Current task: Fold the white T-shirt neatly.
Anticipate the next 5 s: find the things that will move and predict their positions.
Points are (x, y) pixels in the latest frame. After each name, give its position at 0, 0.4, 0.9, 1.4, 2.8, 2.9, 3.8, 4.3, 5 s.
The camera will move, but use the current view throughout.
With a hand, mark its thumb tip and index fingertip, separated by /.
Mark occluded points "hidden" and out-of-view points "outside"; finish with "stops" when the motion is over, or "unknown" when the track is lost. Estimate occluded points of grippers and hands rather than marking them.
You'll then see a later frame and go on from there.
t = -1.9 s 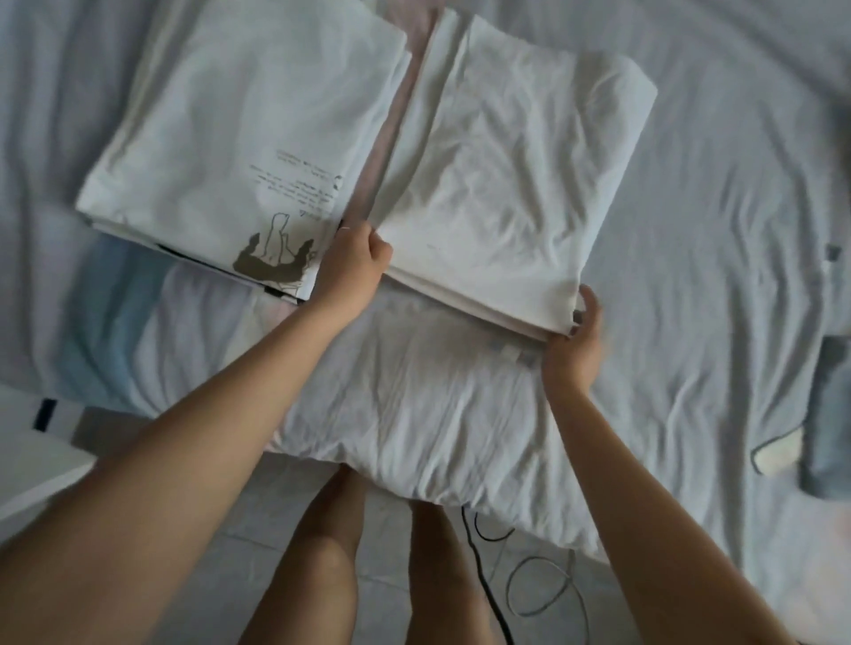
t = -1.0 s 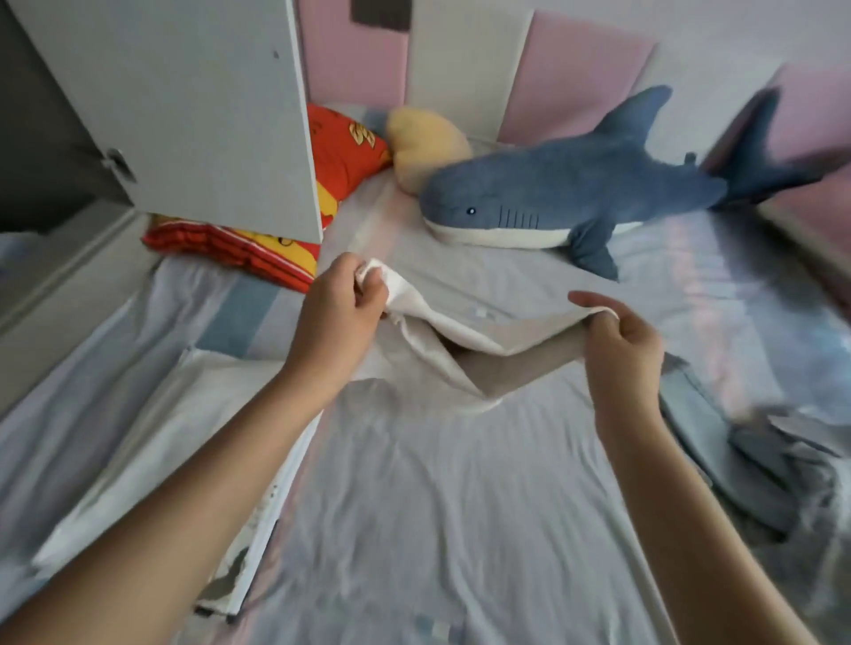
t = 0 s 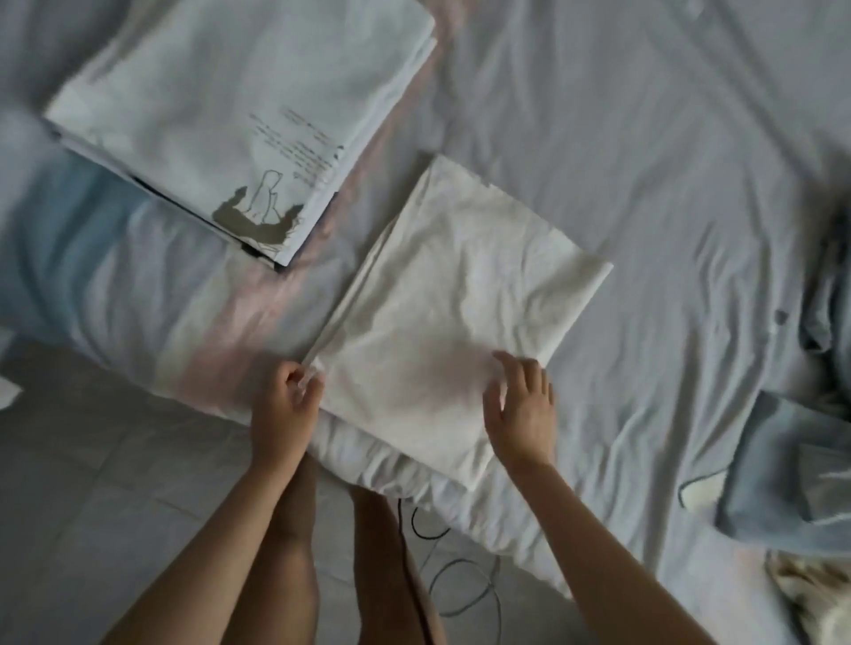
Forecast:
plain white T-shirt: (449, 317) (440, 322) (444, 320) (459, 309) (459, 309) (459, 309) (500, 263) outside (243, 62)
left hand: (318, 377)/(307, 379) (314, 375)/(302, 376) (305, 371)/(297, 377) (384, 375)/(375, 325) (455, 336)/(481, 282) (407, 381)/(433, 336) (402, 78)/(403, 103) outside (64, 94)/(69, 93)
right hand: (495, 383)/(500, 356) (422, 170)/(421, 163) (435, 168)/(444, 163) (392, 332)/(372, 294) (471, 360)/(503, 317) (430, 415)/(450, 375) (607, 299)/(617, 211) (359, 77)/(435, 54) (287, 195)/(294, 193)

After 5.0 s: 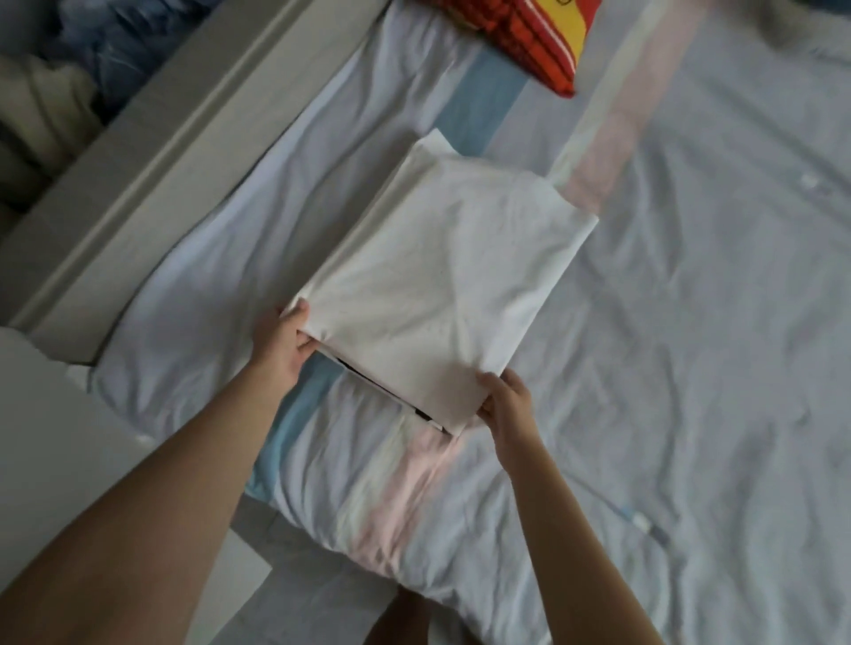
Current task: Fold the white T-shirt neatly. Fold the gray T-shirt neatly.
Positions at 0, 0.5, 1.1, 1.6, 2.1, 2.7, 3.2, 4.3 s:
plain white T-shirt: (448, 279) (445, 278) (428, 276) stops
left hand: (308, 303)/(309, 300) (392, 183)/(399, 200) (440, 171)/(429, 134) (440, 279)/(434, 234) (566, 420)/(552, 346) outside/(788, 445) outside/(798, 447) unknown
right hand: (474, 375)/(474, 368) (549, 224)/(550, 223) (516, 212)/(543, 163) (432, 349)/(453, 303) (602, 468)/(592, 440) outside outside unknown

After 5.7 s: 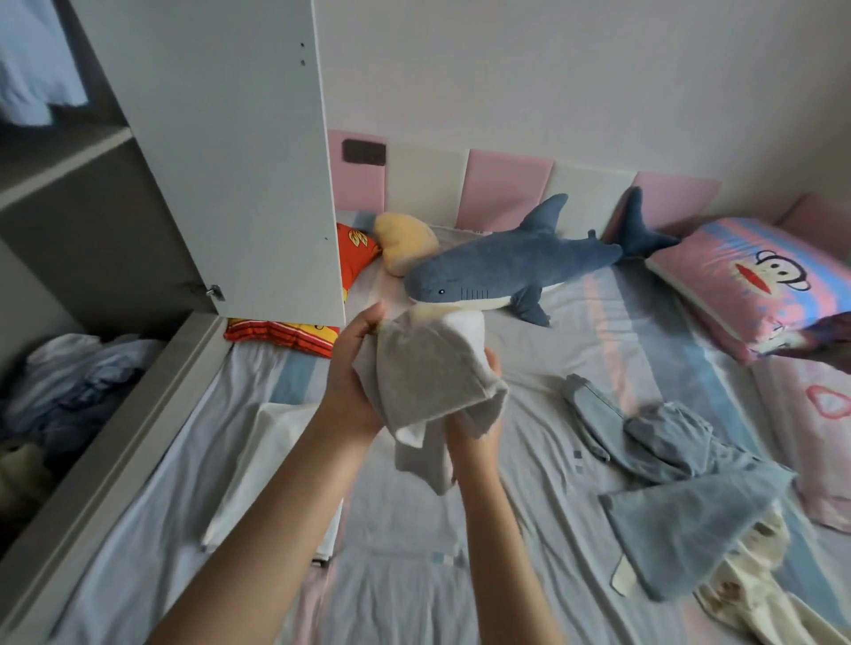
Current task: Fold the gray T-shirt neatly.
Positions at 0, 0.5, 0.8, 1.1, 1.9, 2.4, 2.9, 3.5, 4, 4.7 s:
gray T-shirt with yellow lettering: (431, 379) (538, 505) (530, 529) (476, 514) (444, 534) (480, 515) (509, 558) (516, 428) (490, 424) (457, 530)
left hand: (386, 302)/(420, 329) (528, 443)/(513, 366) (477, 428)/(469, 411) (444, 425)/(442, 421) (339, 432)/(351, 429) (356, 424)/(329, 448) (364, 396)/(350, 438) (396, 303)/(414, 295) (388, 468)/(405, 470) (399, 508)/(386, 490)
right hand: (446, 385)/(456, 360) (504, 395)/(522, 418) (514, 405)/(524, 414) (509, 433)/(517, 430) (584, 486)/(581, 493) (681, 430)/(675, 416) (715, 467)/(713, 460) (685, 374)/(677, 370) (593, 496)/(586, 494) (517, 528)/(524, 521)

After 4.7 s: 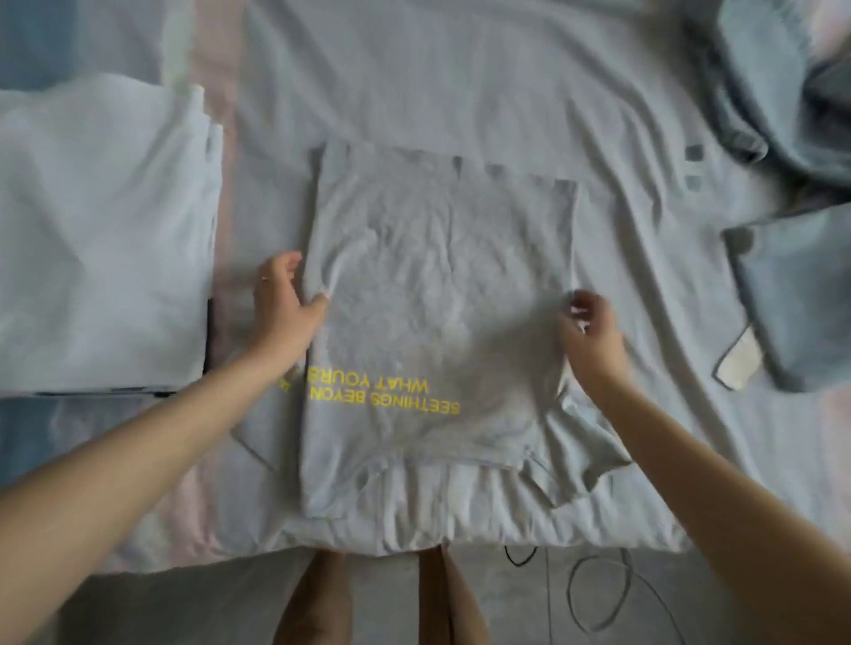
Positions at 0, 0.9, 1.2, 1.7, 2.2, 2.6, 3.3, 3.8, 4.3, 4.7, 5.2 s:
gray T-shirt with yellow lettering: (439, 317) (438, 282) (438, 282) (438, 282) (438, 282) (442, 289) (436, 291) (434, 296) (433, 301) stops
left hand: (324, 286)/(296, 257) (405, 197)/(394, 135) (413, 210)/(401, 157) (372, 299)/(366, 249) (363, 492)/(349, 410) (340, 487)/(349, 469) (605, 490)/(562, 388) (505, 380)/(517, 382) (498, 394)/(523, 336) (495, 407)/(481, 348) (502, 422)/(484, 355)
right hand: (556, 303)/(569, 289) (476, 202)/(486, 159) (459, 239)/(464, 198) (505, 342)/(528, 296) (520, 459)/(549, 410) (570, 463)/(551, 458) (580, 381)/(592, 385) (590, 354)/(569, 357) (572, 345)/(563, 338) (567, 344)/(571, 327) (501, 396)/(513, 330)

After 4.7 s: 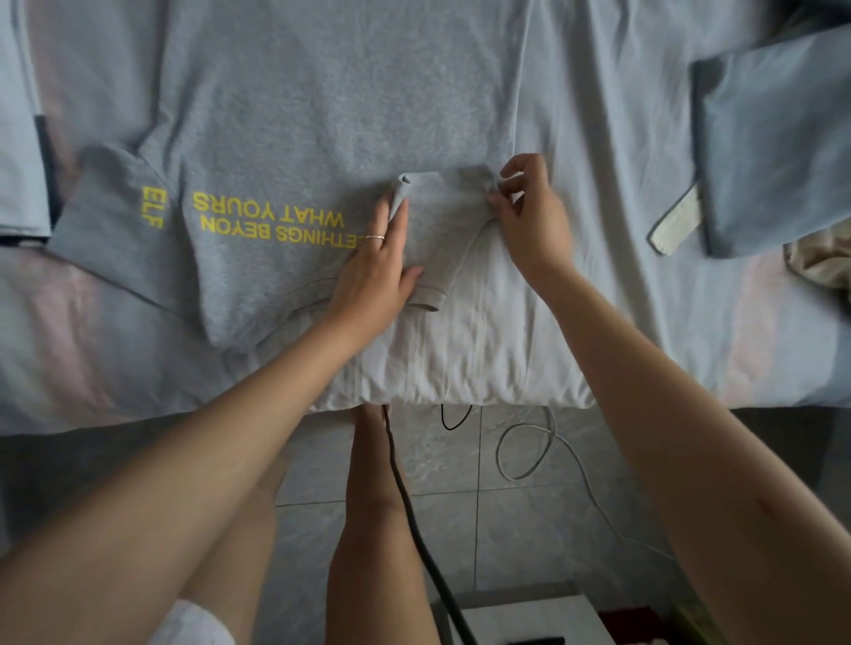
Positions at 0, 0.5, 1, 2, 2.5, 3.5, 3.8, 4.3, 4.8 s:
gray T-shirt with yellow lettering: (339, 136) (339, 141) (340, 142) (346, 130) (346, 130) (283, 100) (333, 99) (349, 119) (358, 107)
left hand: (417, 269)/(401, 200) (423, 285)/(406, 210) (394, 232)/(378, 172) (427, 284)/(406, 199) (384, 288)/(368, 191) (120, 212)/(112, 193) (256, 321)/(197, 253) (225, 335)/(239, 316) (234, 152)/(251, 134)
right hand: (498, 196)/(505, 177) (422, 256)/(441, 181) (454, 207)/(466, 154) (413, 244)/(424, 181) (409, 275)/(415, 223) (206, 236)/(206, 219) (339, 208)/(315, 228) (321, 220)/(318, 209) (330, 228)/(328, 219)

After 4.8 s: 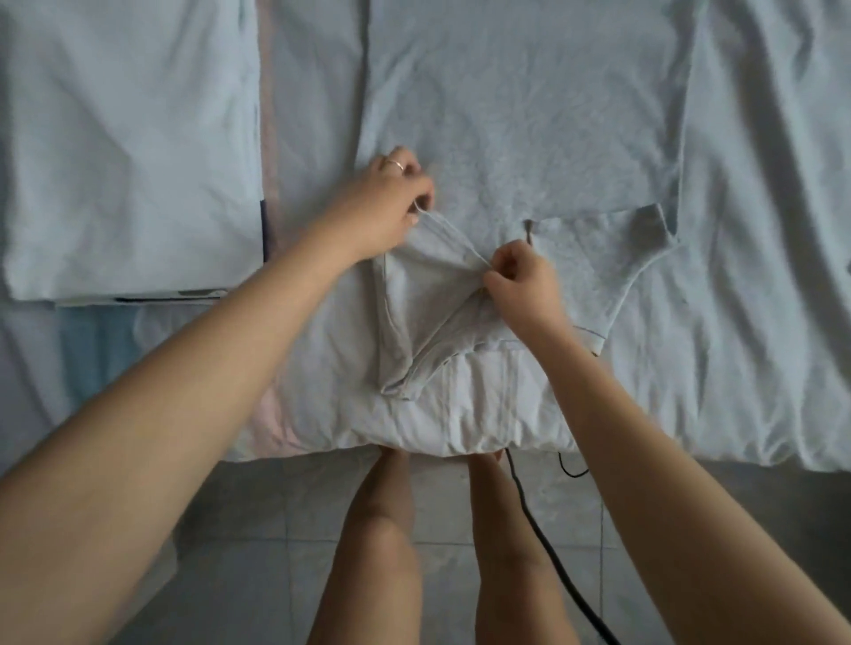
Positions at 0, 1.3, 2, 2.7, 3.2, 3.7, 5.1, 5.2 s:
gray T-shirt with yellow lettering: (521, 166) (524, 174) (524, 174) (521, 321) (509, 269) stops
left hand: (409, 214)/(423, 198) (402, 352)/(389, 286) (390, 349)/(421, 298) (417, 403)/(435, 376) (413, 195)/(407, 211) (386, 191)/(380, 200) (435, 311)/(418, 256) (446, 314)/(436, 264)
right hand: (490, 277)/(488, 269) (452, 276)/(466, 209) (584, 349)/(570, 305) (637, 443)/(597, 440) (587, 241)/(590, 250) (615, 239)/(624, 245) (619, 306)/(679, 275) (617, 300)/(660, 262)

